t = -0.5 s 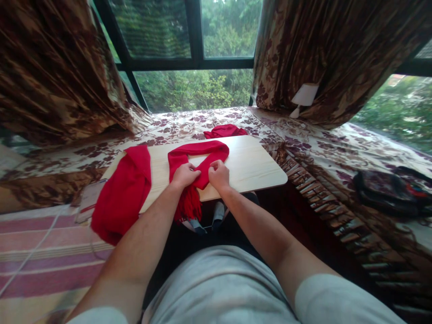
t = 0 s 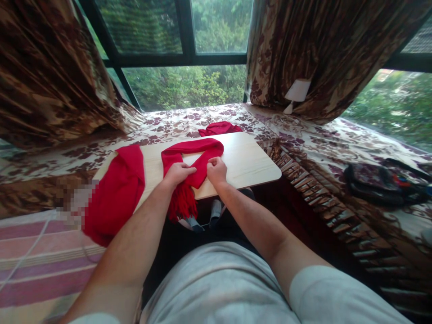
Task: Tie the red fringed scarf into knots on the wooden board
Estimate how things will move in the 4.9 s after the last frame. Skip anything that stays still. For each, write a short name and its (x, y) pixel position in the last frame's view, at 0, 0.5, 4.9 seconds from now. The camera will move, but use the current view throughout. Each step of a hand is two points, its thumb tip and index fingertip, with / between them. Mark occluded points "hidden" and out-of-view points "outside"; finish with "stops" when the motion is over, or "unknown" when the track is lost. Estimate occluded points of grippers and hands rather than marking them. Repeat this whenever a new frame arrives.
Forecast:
red fringed scarf: (196, 168) (197, 168) (192, 155)
left hand: (198, 170)/(193, 172) (195, 170)/(194, 173) (189, 161)/(188, 164)

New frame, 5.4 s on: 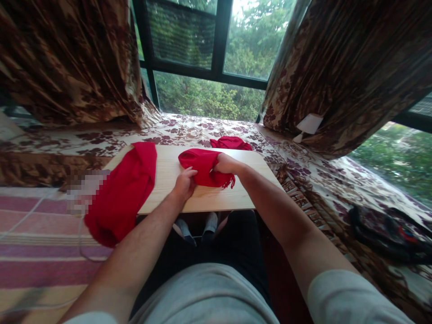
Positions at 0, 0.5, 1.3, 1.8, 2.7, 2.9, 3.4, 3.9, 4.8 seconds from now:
red fringed scarf: (205, 167) (208, 169) (209, 175) (211, 179) (207, 180) (209, 179) stops
left hand: (199, 172)/(198, 167) (195, 168)/(194, 165) (195, 173)/(190, 173) (192, 173)/(189, 174) (196, 173)/(191, 167) (200, 172)/(194, 174) stops

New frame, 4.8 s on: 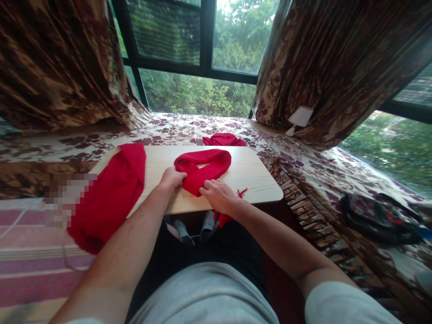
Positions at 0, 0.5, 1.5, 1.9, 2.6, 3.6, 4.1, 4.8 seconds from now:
left hand: (188, 176)/(186, 175) (183, 174)/(177, 168) (184, 165)/(182, 163) (183, 166)/(181, 160) (187, 168)/(181, 156) (186, 165)/(182, 162) (183, 168)/(181, 156) (183, 171)/(188, 168)
right hand: (206, 195)/(203, 195) (197, 186)/(197, 173) (223, 162)/(222, 162) (226, 168)/(220, 160) (223, 165)/(216, 155) (214, 164)/(209, 164) (188, 171)/(189, 173) (196, 167)/(199, 169)

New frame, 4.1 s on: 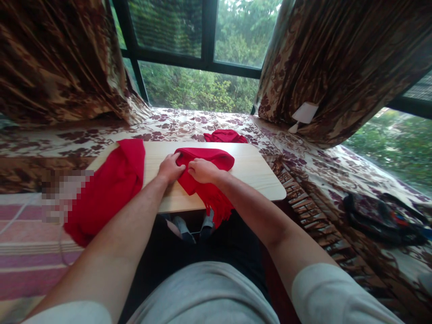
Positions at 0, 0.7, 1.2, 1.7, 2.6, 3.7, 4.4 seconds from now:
left hand: (184, 165)/(181, 153) (183, 168)/(189, 165) (183, 167)/(186, 164) (182, 167)/(186, 164) (199, 198)/(209, 195) (201, 179)/(203, 169) (209, 181)/(205, 170)
right hand: (189, 169)/(190, 171) (196, 164)/(200, 167) (196, 167)/(200, 170) (200, 168)/(206, 172) (206, 166)/(209, 169) (226, 162)/(226, 152) (213, 162)/(217, 163)

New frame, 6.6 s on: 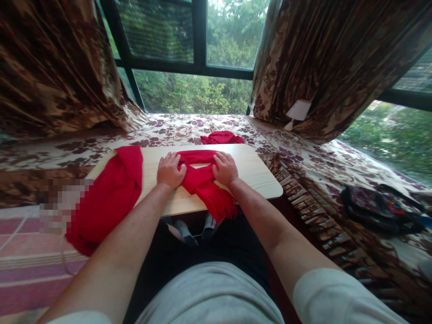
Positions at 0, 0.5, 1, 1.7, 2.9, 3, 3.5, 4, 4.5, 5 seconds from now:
right hand: (213, 166)/(212, 157) (210, 167)/(212, 158) (227, 159)/(233, 156) (233, 168)/(233, 169) (233, 168)/(232, 169) (233, 168)/(232, 168) (225, 166)/(221, 165) (193, 177)/(191, 167) (185, 188)/(185, 173) (206, 164)/(212, 152)

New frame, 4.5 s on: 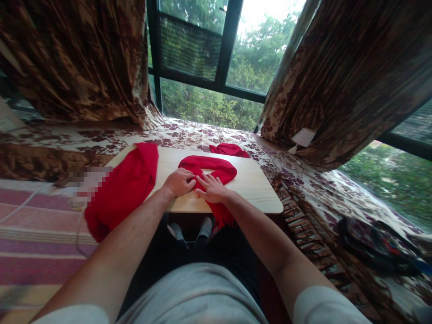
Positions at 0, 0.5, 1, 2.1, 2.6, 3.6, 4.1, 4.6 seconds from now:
red fringed scarf: (209, 179) (208, 180) (207, 181) (205, 179) (208, 180) (211, 170) (209, 175) (219, 173)
left hand: (195, 180)/(197, 178) (197, 180)/(197, 178) (189, 180)/(196, 177) (193, 177)/(196, 177) (199, 184)/(203, 177) (182, 170)/(183, 168) (188, 173)/(190, 174) (196, 174)/(190, 165)
right hand: (195, 190)/(196, 176) (216, 171)/(222, 161) (211, 172)/(210, 170) (209, 195)/(207, 189) (214, 194)/(216, 190) (242, 183)/(241, 180) (239, 174)/(237, 172) (200, 177)/(202, 176)

